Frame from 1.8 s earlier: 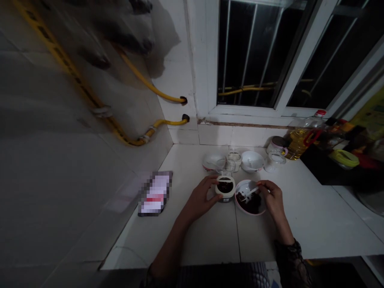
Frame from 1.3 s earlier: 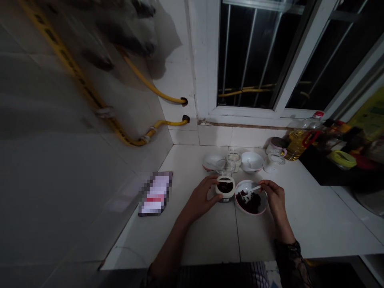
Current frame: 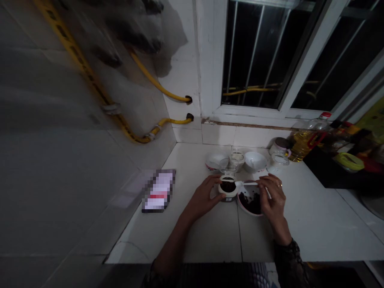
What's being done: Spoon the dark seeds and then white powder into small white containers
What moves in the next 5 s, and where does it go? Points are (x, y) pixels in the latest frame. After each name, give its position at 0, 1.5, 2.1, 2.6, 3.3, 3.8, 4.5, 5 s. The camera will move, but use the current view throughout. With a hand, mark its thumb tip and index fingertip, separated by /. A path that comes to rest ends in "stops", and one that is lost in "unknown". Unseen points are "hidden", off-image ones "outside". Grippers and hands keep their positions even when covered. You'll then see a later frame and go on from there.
small white plastic spoon: (247, 184) (256, 191) (243, 184) (251, 197) (258, 194) (249, 185) (260, 191) (252, 196)
right hand: (262, 186)/(255, 183) (266, 184)/(265, 186) (258, 188)/(249, 185) (258, 189)/(254, 192) (267, 187)/(265, 188) (260, 180)/(257, 182) (271, 186)/(265, 187) (260, 188)/(256, 190)

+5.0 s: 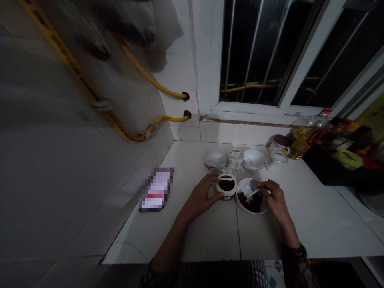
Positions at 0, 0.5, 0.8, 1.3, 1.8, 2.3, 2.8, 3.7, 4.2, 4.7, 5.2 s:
small white plastic spoon: (251, 194) (256, 192) (257, 190) (240, 180) (254, 187) (252, 193) (253, 190) (241, 180) (253, 186) (250, 195) (255, 190)
right hand: (259, 186)/(255, 188) (266, 185)/(263, 187) (268, 185)/(266, 186) (252, 181)/(246, 180) (264, 183)/(259, 183) (261, 185)/(259, 188) (263, 184)/(261, 184) (255, 182)/(249, 181) (264, 185)/(257, 184) (258, 187)/(255, 191) (266, 185)/(263, 186)

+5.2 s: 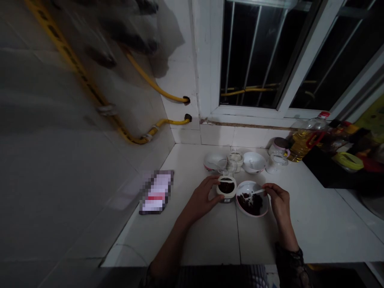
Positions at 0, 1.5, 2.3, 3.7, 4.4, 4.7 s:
small white plastic spoon: (254, 193) (254, 191) (253, 193) (260, 186) (259, 197) (252, 197)
right hand: (266, 187)/(263, 188) (262, 188)/(257, 188) (263, 186)/(261, 188) (274, 186)/(265, 183) (268, 190)/(262, 192) (260, 190)/(256, 193)

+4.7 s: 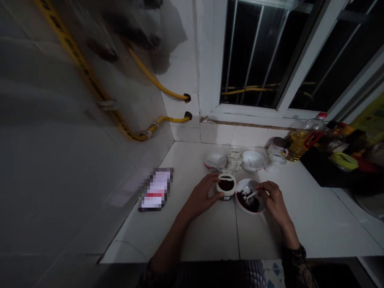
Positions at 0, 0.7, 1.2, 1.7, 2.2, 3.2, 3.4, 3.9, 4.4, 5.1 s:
small white plastic spoon: (251, 195) (255, 192) (251, 183) (243, 181) (248, 193) (254, 188) (249, 180) (246, 182) (248, 192) (252, 190)
right hand: (259, 188)/(255, 191) (264, 187)/(262, 187) (263, 179)/(260, 180) (257, 185)/(249, 183) (256, 187)/(251, 189) (264, 183)/(262, 184) (260, 178)/(258, 178) (261, 185)/(253, 182) (255, 187)/(251, 188) (263, 184)/(260, 185)

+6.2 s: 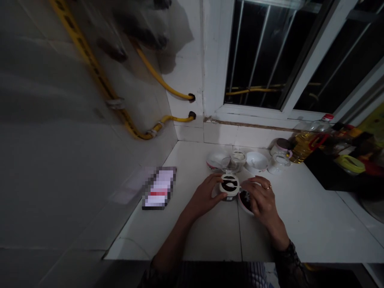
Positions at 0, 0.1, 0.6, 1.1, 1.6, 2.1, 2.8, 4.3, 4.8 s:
small white plastic spoon: (235, 186) (233, 185) (235, 185) (256, 185) (255, 194) (255, 194) (257, 189) (255, 196) (257, 195)
right hand: (251, 192)/(238, 188) (248, 191)/(234, 187) (251, 191)/(238, 188) (269, 187)/(262, 185) (265, 188)/(260, 190) (264, 188)/(262, 191) (267, 184)/(264, 185) (265, 188)/(262, 192) (269, 188)/(266, 191)

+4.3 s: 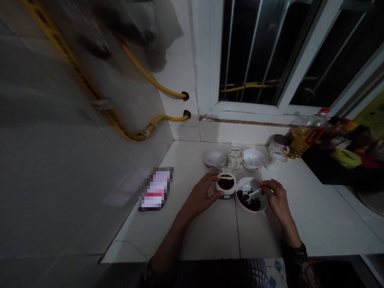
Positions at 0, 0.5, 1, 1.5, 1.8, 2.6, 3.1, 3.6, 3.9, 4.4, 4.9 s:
small white plastic spoon: (253, 194) (255, 192) (256, 191) (238, 180) (250, 180) (254, 190) (255, 189) (245, 178) (243, 177) (249, 191) (253, 189)
right hand: (262, 185)/(259, 189) (266, 185)/(263, 187) (267, 185)/(264, 186) (251, 180)/(243, 179) (265, 179)/(258, 178) (265, 183)/(262, 185) (265, 183)/(263, 184) (258, 176)/(253, 176) (258, 182)/(249, 179) (256, 185)/(251, 186) (263, 183)/(261, 184)

